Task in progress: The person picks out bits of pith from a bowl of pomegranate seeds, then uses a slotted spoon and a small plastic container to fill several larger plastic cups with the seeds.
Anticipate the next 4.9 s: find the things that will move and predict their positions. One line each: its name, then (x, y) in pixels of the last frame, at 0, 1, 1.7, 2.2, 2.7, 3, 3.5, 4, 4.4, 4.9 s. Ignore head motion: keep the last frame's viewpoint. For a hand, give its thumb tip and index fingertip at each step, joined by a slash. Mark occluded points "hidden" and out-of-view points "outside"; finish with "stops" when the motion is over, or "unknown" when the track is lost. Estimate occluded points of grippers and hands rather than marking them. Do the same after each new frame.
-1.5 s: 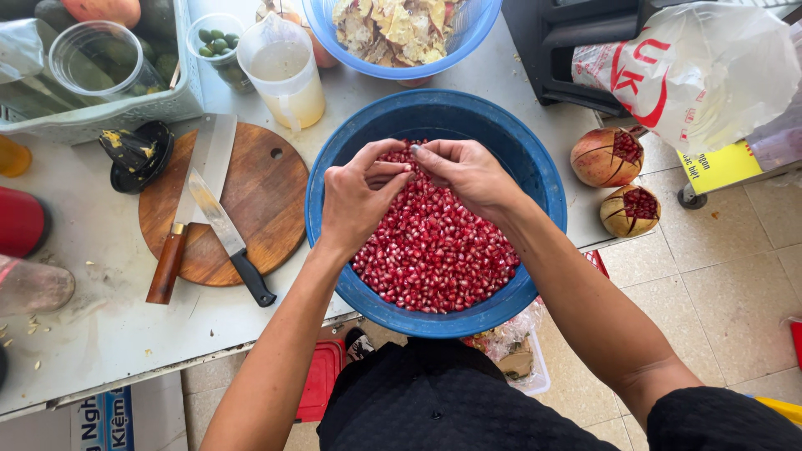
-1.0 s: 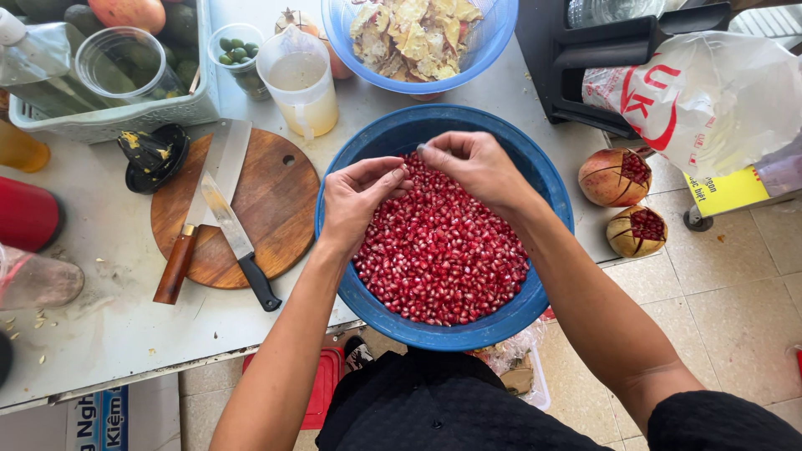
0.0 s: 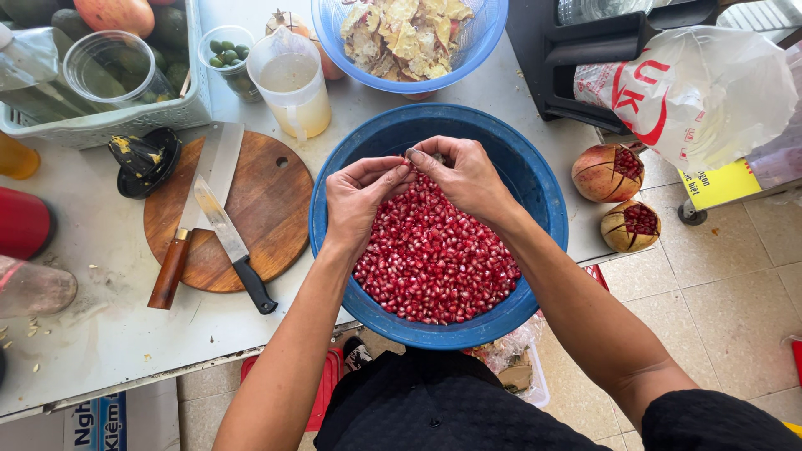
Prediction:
stack of clear plastic cups: hidden hidden outside outside outside outside outside outside (402, 205) (280, 354)
left hand: (398, 170)/(399, 160) (342, 144)/(347, 137) (356, 163)/(339, 131) (220, 311)/(210, 284) (285, 363)/(284, 307) (471, 297)/(436, 218) (586, 219)/(592, 190) (757, 303)/outside (439, 414)/(353, 371) outside
right hand: (413, 156)/(407, 158) outside outside (222, 273)/(213, 256) (349, 249)/(350, 216) (732, 84)/(772, 52) outside outside (390, 420)/(387, 397) (289, 362)/(288, 364)

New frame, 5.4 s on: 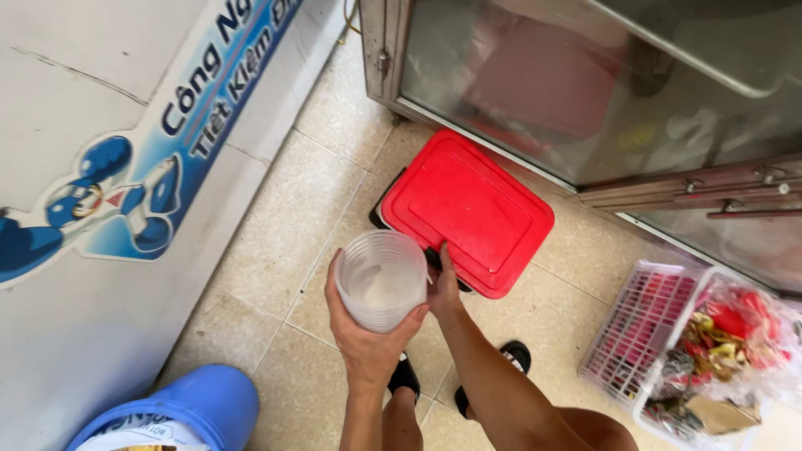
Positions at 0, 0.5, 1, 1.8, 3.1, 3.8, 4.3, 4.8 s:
stack of clear plastic cups: (381, 286) (349, 289) (359, 301) (385, 244) outside outside outside outside
metal slotted spoon: hidden (366, 234) (385, 247) hidden hidden hidden hidden hidden
red cooler lid: (467, 210) (435, 169) hidden hidden hidden hidden hidden hidden
left hand: (424, 307)/(342, 257) (352, 286)/(308, 260) (359, 290)/(328, 256) (438, 267)/(372, 184) unknown
right hand: (446, 246)/(426, 249) (436, 183)/(427, 182) (409, 260)/(410, 252) (547, 225)/(550, 209) outside outside unknown

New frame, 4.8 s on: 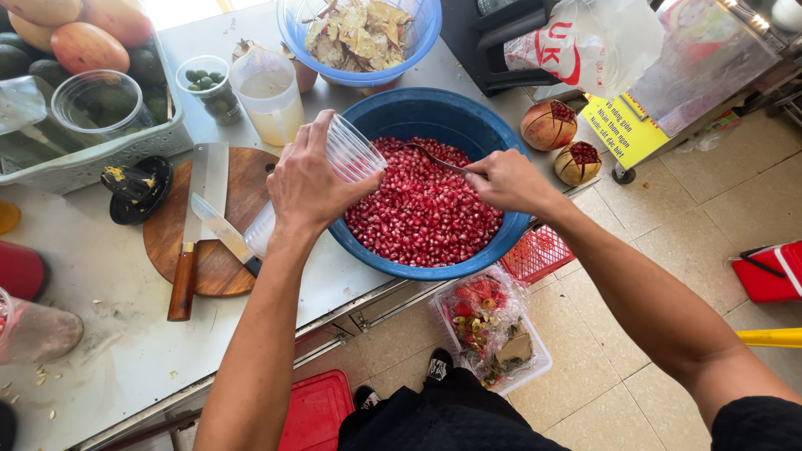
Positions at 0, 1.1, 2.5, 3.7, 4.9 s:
stack of clear plastic cups: (313, 188) (288, 152) (333, 145) (394, 147) (332, 123)
metal slotted spoon: (441, 162) (451, 135) (450, 84) (514, 137) (443, 163)
left hand: (383, 177)/(327, 111) (328, 131)/(236, 98) (393, 130)/(319, 66) (440, 148)/(391, 73) (379, 125)/(285, 51)
right hand: (471, 178)/(466, 171) (478, 151)/(476, 144) (512, 139)/(509, 122) (579, 125)/(576, 132) (474, 176)/(479, 174)

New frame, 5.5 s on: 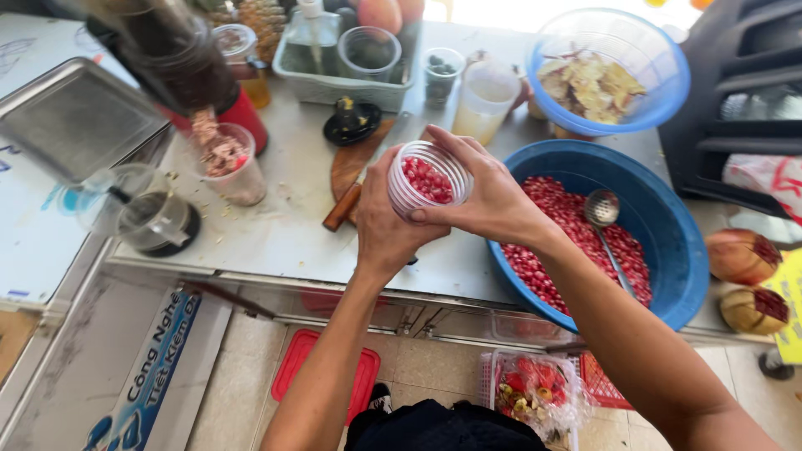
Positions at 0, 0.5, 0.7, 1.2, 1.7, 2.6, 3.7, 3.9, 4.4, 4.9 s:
stack of clear plastic cups: (416, 194) (286, 260) (257, 266) (277, 256) (476, 217) (530, 210) (527, 212) (555, 204) (558, 186) (518, 215)
clear plastic cup of pomegranate seeds: (429, 179) (336, 156) (312, 132) (299, 143) stops
metal slotted spoon: (609, 243) (609, 243) (609, 243) (609, 243) (614, 257) (660, 224) (663, 243) (675, 231) (627, 225) (634, 270)
left hand: (451, 219)/(398, 144) (319, 251)/(260, 208) (289, 262)/(227, 217) (309, 262)/(262, 207) (515, 237)/(490, 166) (597, 237)/(584, 158) (597, 252)/(591, 187) (633, 227)/(611, 149) (612, 199)/(576, 126) (593, 253)/(586, 176)
right hand: (414, 218)/(429, 123) (293, 158)/(325, 62) (268, 136)/(297, 51) (282, 152)/(302, 77) (630, 269)/(646, 266) (678, 256)/(683, 249) (720, 265)/(701, 271) (715, 271)/(703, 249) (641, 255)/(639, 247) (686, 280)/(667, 284)

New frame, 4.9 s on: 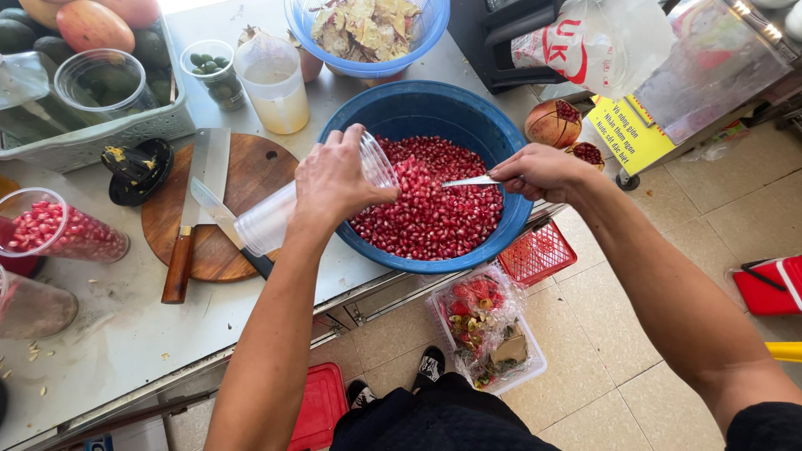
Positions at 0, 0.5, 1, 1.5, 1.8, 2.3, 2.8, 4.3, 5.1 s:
stack of clear plastic cups: (313, 197) (341, 164) (326, 162) (331, 188) (354, 166) (340, 109) (347, 120) (414, 112) (311, 135)
metal slotted spoon: (456, 183) (444, 131) (452, 156) (478, 187) (471, 130) (476, 116) (448, 175) (477, 96) (432, 171)
left hand: (398, 197)/(357, 124) (414, 145)/(348, 78) (385, 152)/(317, 85) (411, 194)/(375, 121) (431, 165)/(382, 90) (392, 101)/(296, 39) (396, 127)/(307, 54) (454, 118)/(387, 55) (352, 147)/(263, 62)
right hand: (495, 172)/(486, 182) (492, 169)/(484, 148) (482, 178)/(486, 179) (527, 179)/(522, 191) (530, 144)/(518, 145) (510, 143)/(511, 130) (482, 188)/(477, 182) (537, 153)/(534, 125) (472, 177)/(476, 177)

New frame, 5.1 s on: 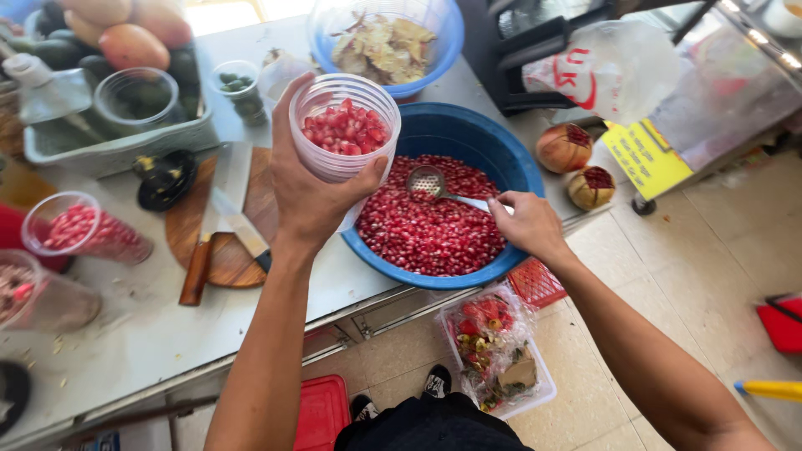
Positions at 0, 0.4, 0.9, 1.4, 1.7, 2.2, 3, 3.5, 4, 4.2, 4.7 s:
stack of clear plastic cups: (347, 150) (246, 256) (139, 402) outside (168, 369) (337, 198) (348, 192) (337, 207) (355, 165) (347, 169) (346, 189)
clear plastic cup of pomegranate seeds: (345, 125) (262, 232) (120, 319) (103, 294) (111, 284) stops
metal slotted spoon: (454, 195) (421, 213) (421, 213) (421, 213) (421, 213) (450, 198) (450, 171) (468, 199) (467, 120) (463, 160) (461, 197)
left hand: (384, 165)/(312, 83) (290, 260)/(204, 211) (170, 378)/(85, 365) (116, 435)/(25, 421) (207, 361)/(142, 314) (384, 210)/(330, 147) (397, 204)/(346, 145) (415, 221)/(385, 159) (419, 156)/(354, 99) (402, 162)/(335, 110) (405, 191)/(352, 129)
right hand: (492, 203)/(496, 204) (301, 245)/(293, 179) (59, 359)/(38, 226) (61, 344)/(34, 237) (212, 208)/(218, 166) (461, 223)/(475, 217) (474, 197)/(470, 185) (509, 195)/(497, 203) (509, 185)/(503, 161) (481, 185)/(482, 181) (488, 205)/(484, 211)

